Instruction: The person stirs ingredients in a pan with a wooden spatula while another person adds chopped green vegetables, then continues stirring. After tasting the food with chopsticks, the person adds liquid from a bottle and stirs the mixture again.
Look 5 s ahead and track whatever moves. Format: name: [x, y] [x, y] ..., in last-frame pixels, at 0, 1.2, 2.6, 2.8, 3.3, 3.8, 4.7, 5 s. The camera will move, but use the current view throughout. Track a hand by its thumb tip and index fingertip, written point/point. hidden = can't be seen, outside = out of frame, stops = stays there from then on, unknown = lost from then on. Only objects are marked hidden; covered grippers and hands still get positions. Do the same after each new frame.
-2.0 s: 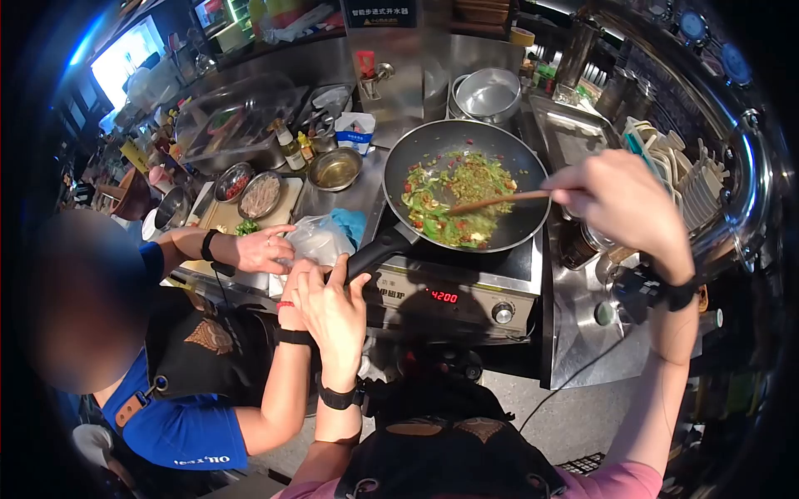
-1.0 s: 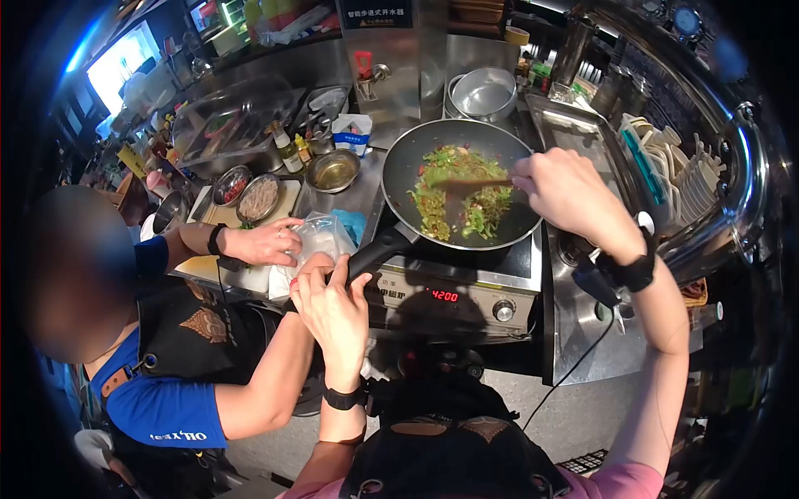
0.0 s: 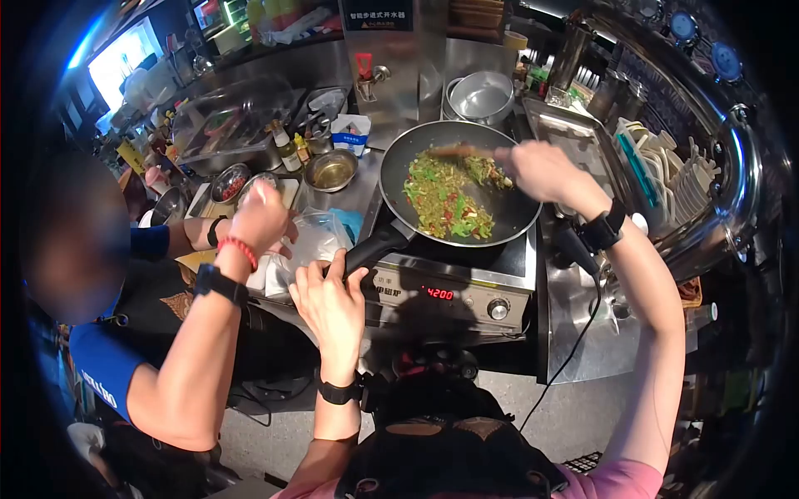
wooden spatula: [477, 151] [503, 158] [485, 161] [479, 147] [477, 189] [497, 198] [556, 170] [499, 134]
left hand: [361, 270]/[339, 251] [453, 137]/[456, 124] [360, 269]/[338, 251] stops
right hand: [520, 169]/[503, 159] [537, 177]/[525, 167] [522, 164]/[523, 161] [511, 164]/[507, 156] [528, 174]/[526, 172] [553, 187]/[543, 178] [586, 162]/[583, 156] [530, 138]/[529, 136]

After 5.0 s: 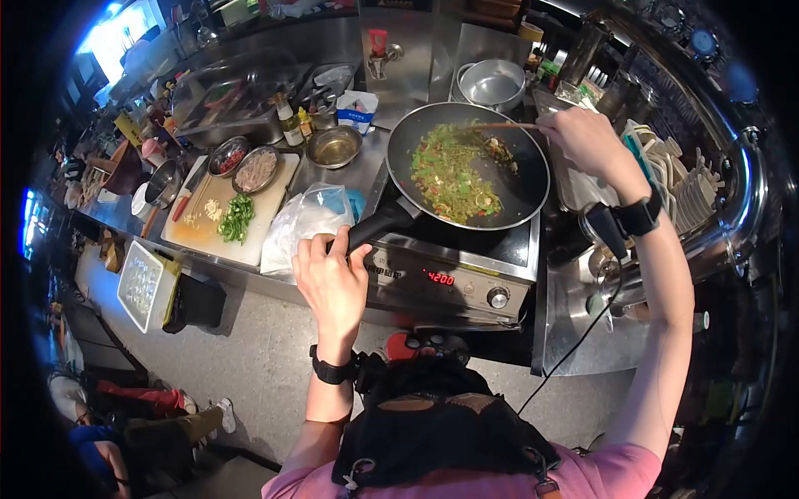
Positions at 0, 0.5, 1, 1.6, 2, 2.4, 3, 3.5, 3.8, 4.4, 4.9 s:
wooden spatula: [514, 125] [521, 204] [504, 155] [496, 123] [561, 178] [484, 142] [486, 137] [501, 201] [472, 149] [515, 199] [500, 174]
right hand: [545, 132]/[544, 130] [570, 189]/[569, 184] [540, 157]/[543, 158] [530, 134]/[523, 129] [599, 169]/[590, 159] [516, 158]/[513, 153] [521, 143]/[518, 138] [563, 186]/[557, 177] [507, 152]/[507, 147] [566, 190]/[559, 185] [548, 186]/[539, 173]

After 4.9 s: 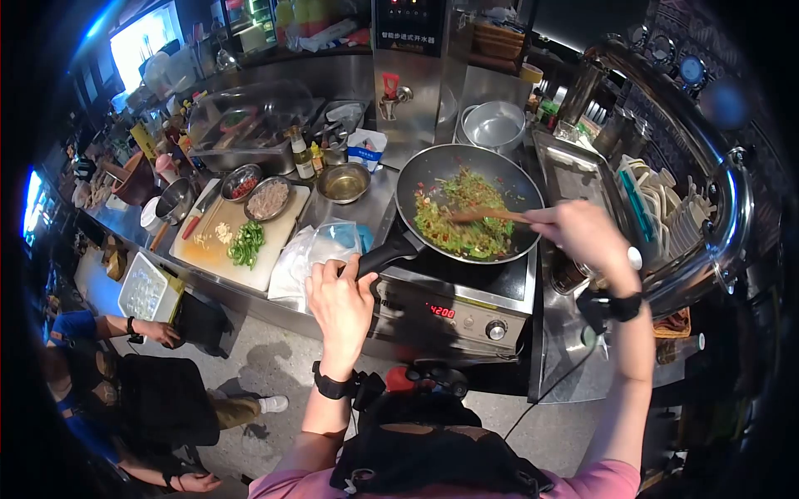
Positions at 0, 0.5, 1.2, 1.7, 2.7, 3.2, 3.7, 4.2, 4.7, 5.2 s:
wooden spatula: [499, 215] [501, 178] [516, 235] [529, 231] [499, 177] [506, 239] [483, 211] [495, 185] [552, 215] [489, 193]
right hand: [542, 225]/[535, 214] [525, 202]/[524, 193] [561, 263]/[558, 247] [579, 290]/[582, 265] [535, 198]/[521, 183] [553, 231]/[545, 227] [525, 225]/[506, 209] [532, 199]/[526, 196] [576, 204]/[575, 200] [520, 204]/[518, 200]

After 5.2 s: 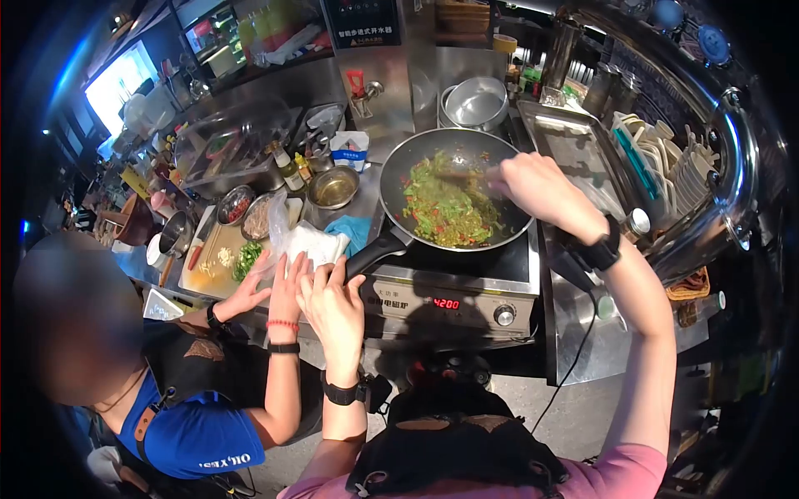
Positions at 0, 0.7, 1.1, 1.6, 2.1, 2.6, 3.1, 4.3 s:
wooden spatula: [469, 176] [467, 150] [495, 219] [478, 173] [520, 201] [517, 191] [527, 191] [492, 177]
right hand: [504, 182]/[502, 178] [488, 164]/[485, 156] [532, 207]/[532, 201] [504, 188]/[494, 174] [570, 218]/[564, 201] [584, 234]/[579, 214] [590, 225]/[582, 217] [527, 206]/[517, 189]

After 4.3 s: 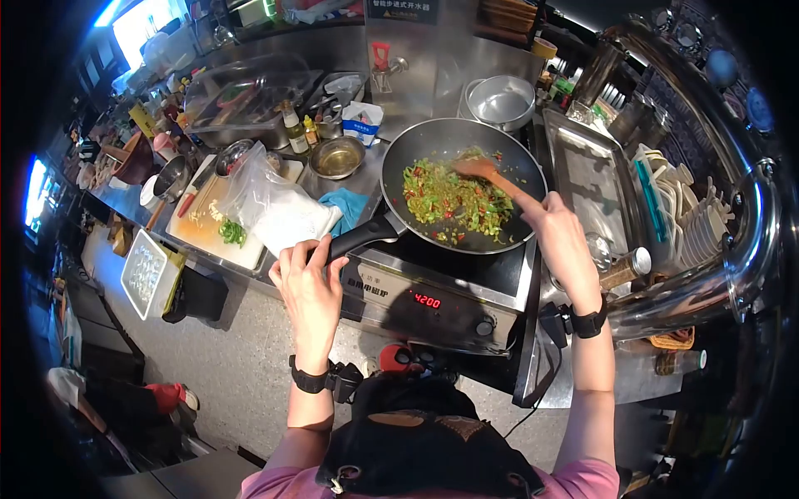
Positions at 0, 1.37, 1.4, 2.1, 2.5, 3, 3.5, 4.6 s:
wooden spatula: [502, 182] [477, 194] [474, 184] [507, 215] [471, 165] [516, 187] [509, 190] [476, 172]
right hand: [532, 221]/[526, 201] [538, 209]/[527, 200] [535, 202]/[522, 190] [567, 203]/[558, 201] [511, 187]/[496, 170] [568, 181]/[563, 181] [561, 193]/[554, 191] [519, 185]/[500, 170]

